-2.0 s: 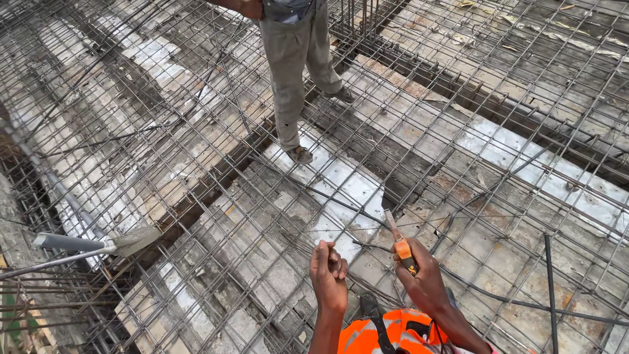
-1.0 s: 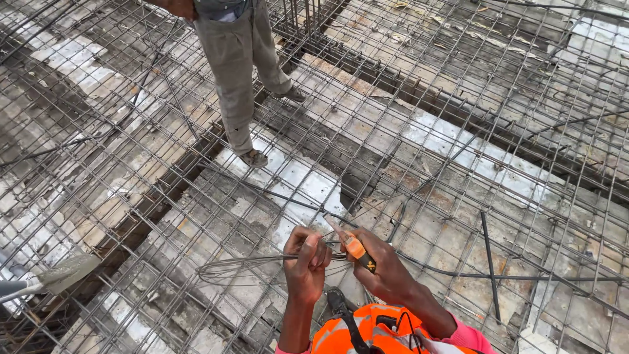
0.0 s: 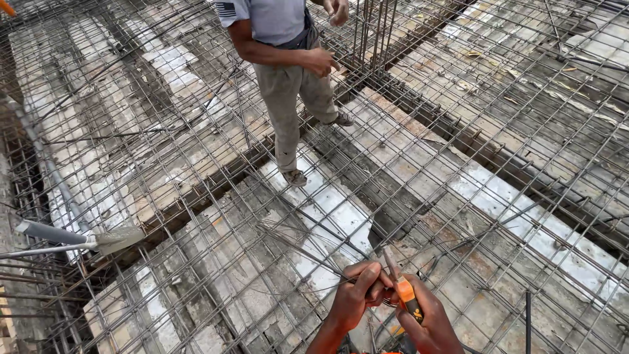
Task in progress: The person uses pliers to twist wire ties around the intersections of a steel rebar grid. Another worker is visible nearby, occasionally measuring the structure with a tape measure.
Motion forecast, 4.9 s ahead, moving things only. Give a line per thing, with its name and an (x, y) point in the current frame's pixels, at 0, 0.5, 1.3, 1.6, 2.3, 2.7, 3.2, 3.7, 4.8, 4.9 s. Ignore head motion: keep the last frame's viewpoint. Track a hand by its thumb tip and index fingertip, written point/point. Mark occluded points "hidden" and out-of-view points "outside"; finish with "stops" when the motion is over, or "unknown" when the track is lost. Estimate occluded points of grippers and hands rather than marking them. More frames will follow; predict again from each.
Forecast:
orange-handled pliers: (403, 287) (421, 287) (426, 275) (426, 277) (421, 276) (417, 285) (415, 293) (422, 306) stops
bundle of thin tie wire: (334, 269) (348, 270) (347, 270) (348, 270) (344, 264) (347, 264) (349, 273) (368, 288) (379, 291) (377, 291)
left hand: (377, 266)/(391, 284) (398, 265)/(410, 286) (392, 259)/(406, 280) (391, 259)/(403, 280) (393, 256)/(404, 277) (400, 273)/(402, 226) (417, 272)/(436, 236) (412, 273)/(461, 285) (416, 280)/(454, 272) (417, 276)/(455, 280)
right hand: (400, 308)/(391, 286) (416, 306)/(409, 279) (421, 297)/(409, 265) (425, 299)/(407, 271) (419, 299)/(407, 276) (415, 313)/(411, 306) (410, 320)/(399, 311) (416, 334)/(404, 318) (423, 331)/(410, 330) (416, 325)/(401, 325)

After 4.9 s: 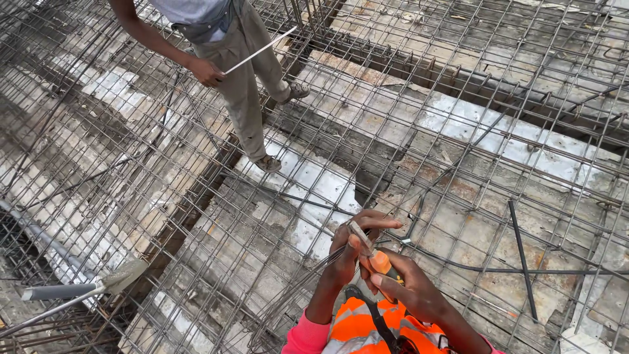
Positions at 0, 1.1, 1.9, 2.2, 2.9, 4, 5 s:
orange-handled pliers: (377, 259) (377, 256) (382, 260) (381, 265) (380, 255) (390, 260) (388, 245)
bundle of thin tie wire: (329, 258) (339, 251) (338, 259) (340, 261) (343, 254) (354, 258) (346, 242)
left hand: (352, 235)/(395, 226) (374, 225)/(386, 233) (383, 228)/(394, 241) (384, 234)/(395, 246) (383, 225)/(394, 233) (411, 224)/(393, 241) (365, 214)/(399, 220)
right hand: (372, 276)/(365, 279) (362, 270)/(361, 266) (367, 268)/(370, 254) (365, 270)/(367, 255) (361, 259)/(367, 262) (382, 264)/(380, 247) (371, 255)/(383, 261)

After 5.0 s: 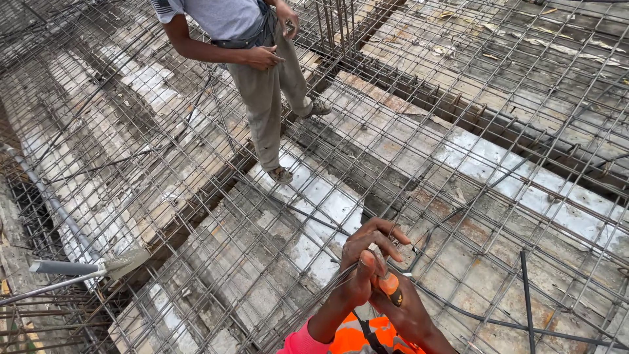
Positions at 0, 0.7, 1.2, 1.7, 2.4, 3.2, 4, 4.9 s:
orange-handled pliers: (387, 281) (371, 271) (375, 282) (375, 293) (353, 300) (418, 269) (426, 266) (494, 271)
bundle of thin tie wire: (344, 273) (314, 257) (315, 267) (315, 261) (302, 267) (337, 278) (351, 266) (340, 267)
left hand: (364, 253)/(400, 262) (331, 219)/(377, 242) (337, 231)/(374, 248) (327, 237)/(352, 252) (296, 236)/(308, 254) (335, 258)/(331, 294) (358, 254)/(360, 279) (363, 257)/(356, 290)
right hand: (369, 289)/(379, 297) (365, 294)/(350, 277) (371, 302)/(369, 263) (377, 312)/(368, 277) (355, 316)/(343, 289) (407, 270)/(398, 254) (406, 257)/(402, 254) (479, 250)/(486, 254)

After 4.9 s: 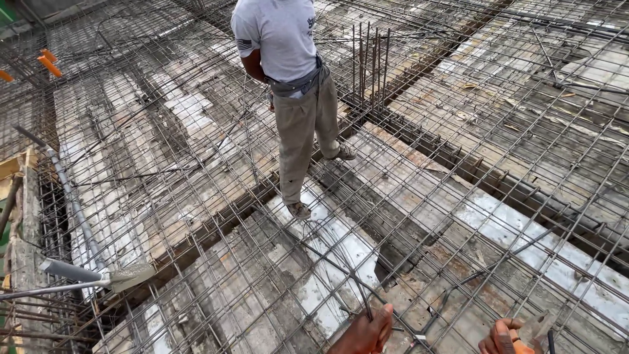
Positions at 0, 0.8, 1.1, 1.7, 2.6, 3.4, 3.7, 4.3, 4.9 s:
orange-handled pliers: (526, 344) (445, 341) (452, 346) (437, 332) (418, 316) (463, 315) (500, 306) outside (407, 326)
bundle of thin tie wire: (368, 310) (438, 323) (444, 310) (369, 297) (381, 294) (411, 325) (415, 332) (386, 302) (357, 296)
left hand: (393, 303)/(382, 338) outside outside (365, 266)/(372, 279) (413, 308)/(402, 303) (423, 348)/outside (425, 349)/outside (404, 304)/(409, 314) (374, 289)/(379, 297)
right hand: (509, 318)/(516, 323) (411, 337)/(424, 336) (426, 335)/(434, 346) outside (397, 325)/(411, 290) (446, 296)/(455, 298) (502, 295)/(494, 278) outside (397, 339)/(388, 331)

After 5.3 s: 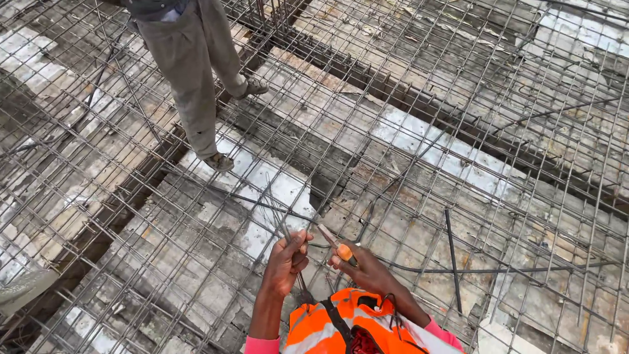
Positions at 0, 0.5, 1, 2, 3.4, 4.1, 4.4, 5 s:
orange-handled pliers: (341, 250) (344, 249) (343, 252) (337, 249) (333, 263) (318, 261) (317, 272) (319, 266)
bundle of thin tie wire: (291, 246) (275, 238) (285, 242) (293, 243) (296, 253) (276, 254) (274, 264) (268, 258)
left hand: (303, 233)/(312, 238) (285, 235)/(296, 239) (300, 234)/(305, 238) (304, 227)/(308, 237) (310, 246)/(315, 257) (295, 254)/(297, 261) (294, 265)/(299, 274) (288, 253)/(290, 264)
right hand: (332, 259)/(331, 255) (338, 259)/(338, 242) (334, 264)/(342, 258) (327, 261)/(325, 246) (320, 270)/(321, 255) (307, 270)/(309, 252) (305, 285)/(306, 258) (308, 274)/(307, 255)

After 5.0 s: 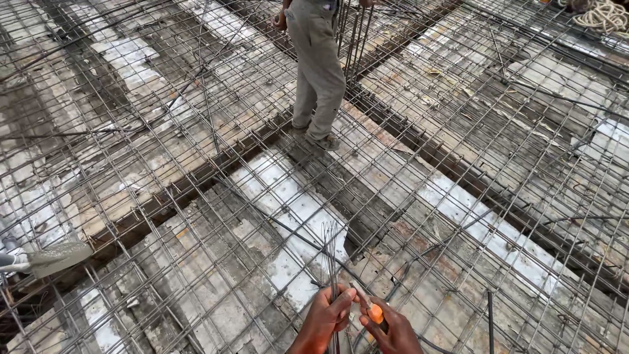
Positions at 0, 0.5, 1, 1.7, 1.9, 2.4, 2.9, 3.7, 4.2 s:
orange-handled pliers: (374, 312) (370, 314) (372, 309) (377, 320) (379, 319) (374, 310) (367, 306) (360, 329) (378, 337)
bundle of thin tie wire: (333, 287) (327, 293) (332, 290) (341, 287) (344, 289) (337, 284) (329, 283) (283, 307) (293, 338)
left hand: (355, 288)/(354, 300) (347, 291)/(351, 303) (349, 289)/(352, 301) (360, 287)/(363, 299) (361, 286)/(365, 300) (355, 281)/(360, 298) (349, 279)/(351, 297) (286, 309)/(291, 326) (288, 346)/outside
right hand: (362, 316)/(361, 297) (357, 320)/(355, 303) (363, 317)/(367, 299) (364, 330)/(371, 303) (368, 327)/(374, 302) (366, 318)/(370, 294) (358, 316)/(361, 292) (361, 342)/(356, 316) outside/(378, 325)

